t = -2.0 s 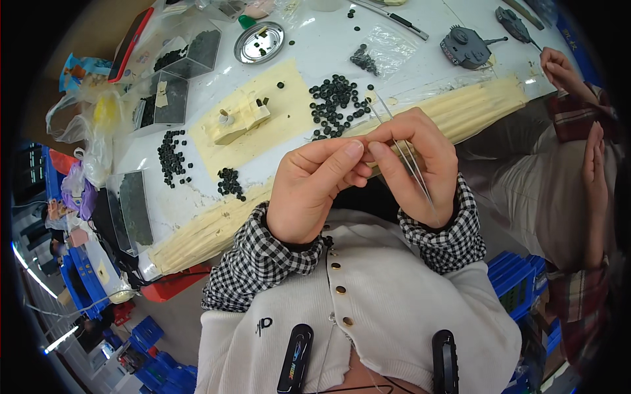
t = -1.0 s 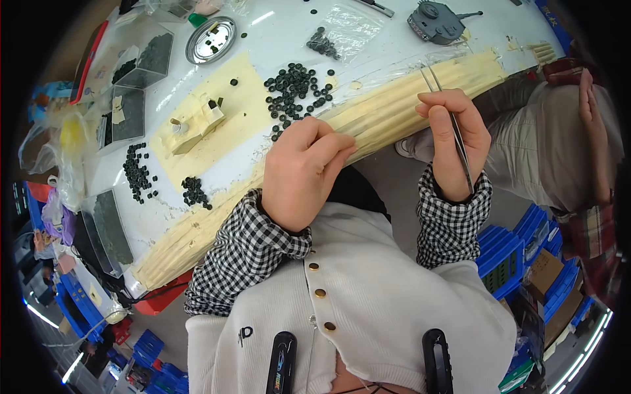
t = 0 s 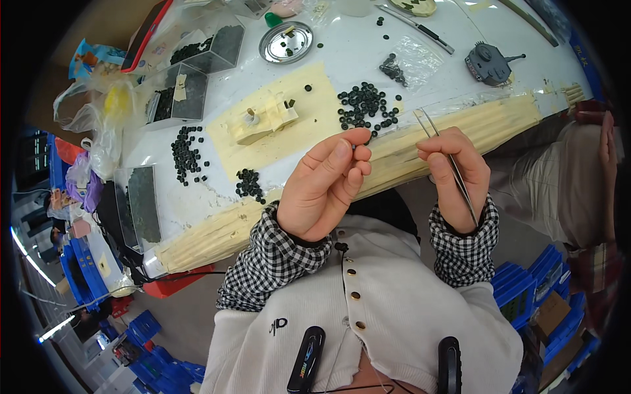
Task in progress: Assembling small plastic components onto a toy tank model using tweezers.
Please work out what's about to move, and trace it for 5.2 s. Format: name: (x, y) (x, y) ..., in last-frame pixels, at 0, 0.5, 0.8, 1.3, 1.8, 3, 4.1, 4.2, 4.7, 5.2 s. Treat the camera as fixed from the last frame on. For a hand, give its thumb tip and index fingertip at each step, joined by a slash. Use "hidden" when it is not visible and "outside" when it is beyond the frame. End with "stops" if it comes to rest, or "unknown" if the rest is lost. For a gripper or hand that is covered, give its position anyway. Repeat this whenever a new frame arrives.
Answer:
metal tweezers: (452, 164) (444, 163) (442, 164) (409, 172) (404, 175) (406, 174) (397, 180) (400, 177) (442, 126) (515, 136)
tiny dark plastic part: (354, 148) (349, 154) (350, 156) (350, 160) (351, 164) hidden hidden hidden hidden hidden
left hand: (331, 143)/(361, 130) (328, 151)/(359, 135) (327, 152)/(352, 135) (332, 155)/(355, 150) (333, 156)/(359, 157) (342, 159)/(359, 152) (346, 156)/(364, 165) (353, 156)/(369, 162) (380, 179)/(388, 163) (375, 184)/(384, 171)
right hand: (429, 154)/(422, 146) (422, 153)/(414, 147) (418, 156)/(411, 149) (380, 172)/(381, 155) (368, 172)/(374, 153) (373, 164)/(377, 149) (375, 166)/(377, 151) (381, 161)/(385, 149) (434, 106)/(440, 105) (507, 105)/(515, 98)

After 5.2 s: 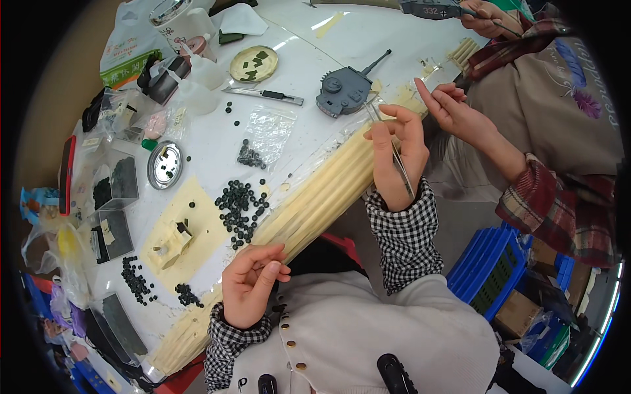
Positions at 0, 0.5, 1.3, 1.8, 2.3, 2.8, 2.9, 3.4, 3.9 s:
metal tweezers: (393, 151) (395, 133) (391, 132) (392, 133) (396, 132) (398, 135) (400, 140) (391, 149) (391, 125)
left hand: (274, 263)/(280, 246) (276, 271)/(282, 257) (275, 272)/(280, 256) (274, 272)/(280, 256) (277, 273)/(282, 257) (277, 272)/(282, 256) (276, 279)/(281, 261) outside outside
right hand: (371, 125)/(380, 111) (375, 115)/(383, 106) (375, 112)/(383, 108) (374, 112)/(382, 107) (377, 112)/(385, 107) (380, 113)/(386, 110) (382, 117)/(386, 114) (373, 130)/(381, 124) (371, 108)/(379, 100)

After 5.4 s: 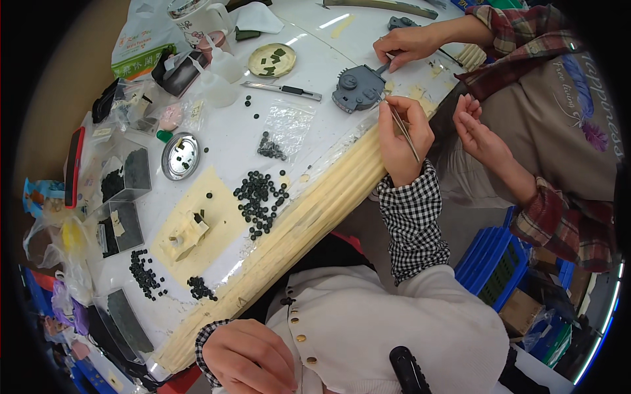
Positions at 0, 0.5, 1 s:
metal tweezers: (400, 126) (387, 160) (331, 177)
left hand: outside/(287, 392) outside/(282, 375) (247, 390)/(250, 372)
right hand: (383, 107)/(390, 101) (361, 139)/(363, 130) (318, 171)/(320, 168)

